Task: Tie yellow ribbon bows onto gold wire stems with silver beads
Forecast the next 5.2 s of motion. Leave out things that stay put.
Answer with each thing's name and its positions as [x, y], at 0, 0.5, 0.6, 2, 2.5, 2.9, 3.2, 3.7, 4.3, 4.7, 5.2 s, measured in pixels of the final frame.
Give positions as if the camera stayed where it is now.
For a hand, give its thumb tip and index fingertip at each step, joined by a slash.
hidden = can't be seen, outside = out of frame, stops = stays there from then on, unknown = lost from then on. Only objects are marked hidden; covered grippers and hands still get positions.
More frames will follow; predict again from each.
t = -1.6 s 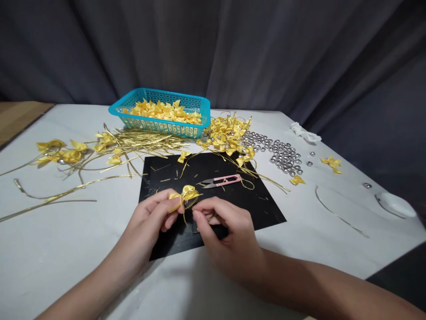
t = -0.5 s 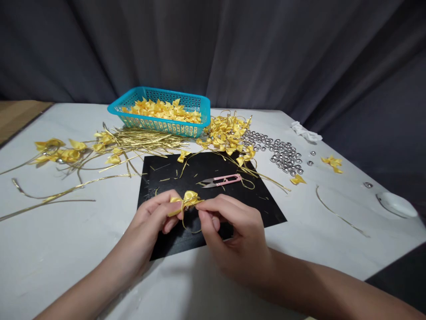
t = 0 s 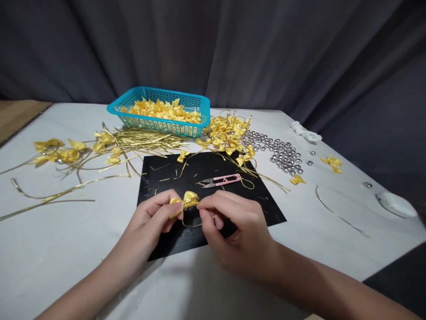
thin gold wire: [188, 225] [185, 229] [186, 230] [186, 226] [186, 229] [184, 232] [184, 234] [186, 240] [187, 236] [180, 232] [179, 230]
right hand: [208, 212]/[198, 221] [203, 209]/[194, 218] [204, 209]/[194, 218] [206, 211]/[196, 222] [204, 211]/[193, 217] [202, 213]/[191, 221] [200, 214]/[190, 222] [199, 215]/[190, 222] [199, 214]/[190, 221] [198, 215]/[188, 222] [197, 215]/[189, 210]

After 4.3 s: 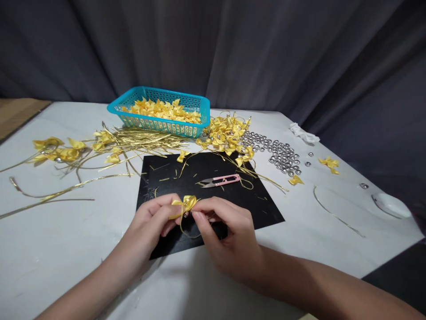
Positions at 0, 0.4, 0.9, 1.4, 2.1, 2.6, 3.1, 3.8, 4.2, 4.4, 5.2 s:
yellow ribbon bow: [184, 205] [184, 206] [184, 207] [184, 208] [183, 211] [185, 209] [184, 208] [181, 207] [186, 213] [185, 221] [186, 217]
thin gold wire: [186, 235] [180, 231] [179, 229] [180, 230] [185, 232] [186, 229] [185, 228] [185, 222] [201, 216] [207, 214] [190, 219]
left hand: [184, 204]/[168, 224] [186, 205]/[169, 222] [185, 208]/[169, 223] [184, 207]/[168, 224] [184, 211]/[167, 226] [184, 205]/[171, 226] [184, 206]/[171, 226] [181, 205]/[163, 222] [185, 212]/[170, 228] [194, 213]/[175, 232] [192, 210]/[177, 229]
right hand: [199, 214]/[190, 220] [198, 214]/[188, 221] [197, 215]/[189, 209] [196, 216]/[185, 206] [196, 216]/[186, 216] [195, 218]/[188, 201] [196, 222]/[191, 208] [193, 213]/[188, 212] [189, 219]/[188, 213] [194, 209]/[193, 217] [191, 205]/[189, 217]

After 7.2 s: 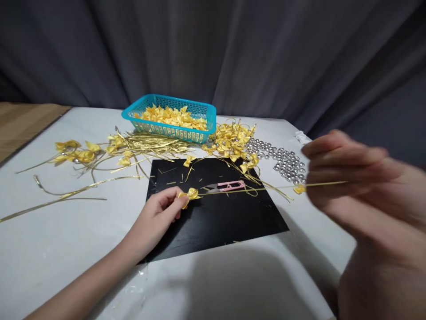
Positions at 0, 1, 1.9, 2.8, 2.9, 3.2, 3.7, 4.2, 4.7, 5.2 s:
yellow ribbon bow: [188, 196] [197, 201] [198, 200] [195, 199] [197, 199] [197, 196] [194, 197] [193, 196] [196, 200] [197, 200]
thin gold wire: [266, 188] [206, 221] [209, 223] [210, 216] [209, 214] [202, 203] [198, 204] [198, 203] [203, 202] [203, 202]
left hand: [191, 194]/[182, 211] [200, 200]/[195, 221] [202, 204]/[195, 220] [203, 208]/[201, 216] [204, 208]/[201, 213] [201, 202]/[197, 204] [198, 203]/[201, 206] [198, 200]/[199, 203] [198, 202]/[200, 208] [199, 203]/[200, 208]
right hand: [325, 140]/[327, 149] [216, 193]/[203, 194] [210, 203]/[204, 212] [219, 199]/[215, 207] [216, 204]/[209, 209] [211, 200]/[204, 205] [207, 203]/[200, 210] [207, 212]/[198, 220] [214, 204]/[205, 212] [213, 202]/[206, 210]

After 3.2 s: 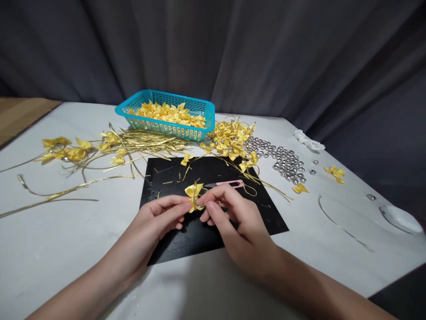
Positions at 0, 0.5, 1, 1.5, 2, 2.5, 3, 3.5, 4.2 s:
left hand: [198, 203]/[194, 205] [196, 205]/[198, 207] [195, 201]/[196, 204] [196, 203]/[198, 210] [196, 205]/[198, 210] [197, 205]/[198, 214] [199, 208]/[201, 213] [198, 209]/[199, 214] [197, 207]/[198, 214]
right hand: [209, 202]/[202, 207] [205, 204]/[198, 212] [205, 215]/[195, 223] [212, 206]/[203, 214] [211, 203]/[204, 212] [212, 203]/[203, 211] [214, 204]/[205, 212] [210, 211]/[202, 215] [212, 208]/[204, 213]

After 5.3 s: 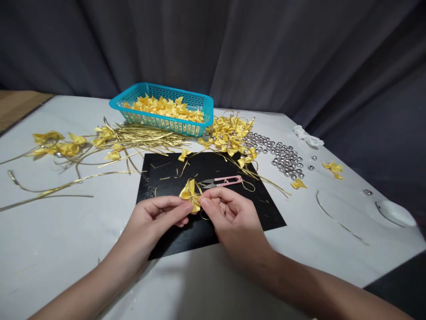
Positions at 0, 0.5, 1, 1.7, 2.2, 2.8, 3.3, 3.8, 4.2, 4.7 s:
yellow ribbon bow: [192, 196] [192, 196] [191, 194] [194, 202] [193, 204] [189, 206] [184, 204] [182, 201] [188, 207] [186, 193]
thin gold wire: [199, 193] [199, 192] [199, 191] [201, 213] [190, 221] [193, 222] [194, 220] [208, 206] [195, 227] [191, 219]
left hand: [197, 208]/[196, 211] [197, 204]/[192, 206] [191, 194]/[189, 198] [199, 208]/[191, 208] [193, 207]/[188, 203] [191, 213]/[187, 208] [176, 209]/[178, 212] [172, 203]/[174, 210] [183, 202]/[184, 212] [186, 196]/[184, 197]
right hand: [200, 198]/[200, 203] [199, 198]/[199, 203] [201, 197]/[200, 201] [207, 199]/[202, 204] [203, 207]/[194, 210] [198, 203]/[193, 208] [196, 203]/[193, 208] [247, 192]/[244, 192] [200, 198]/[194, 205] [207, 196]/[201, 199]

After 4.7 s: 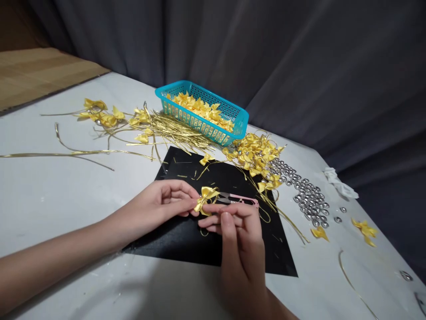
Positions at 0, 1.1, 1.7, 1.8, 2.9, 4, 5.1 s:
yellow ribbon bow: [205, 201] [209, 210] [211, 213] [212, 214] [208, 219] stops
thin gold wire: [204, 231] [213, 241] [213, 245] [209, 247] [208, 250] [206, 237] [214, 239]
left hand: [204, 203]/[202, 204] [206, 216]/[203, 217] [212, 225]/[208, 223] [212, 222]/[210, 225] [213, 233]/[207, 239] [213, 230]/[211, 234] [212, 218]/[202, 236]
right hand: [227, 212]/[219, 213] [225, 221]/[216, 219] [223, 222]/[218, 216] [224, 222]/[218, 216] [219, 223]/[212, 217] [221, 218]/[213, 217] [221, 226]/[216, 221]

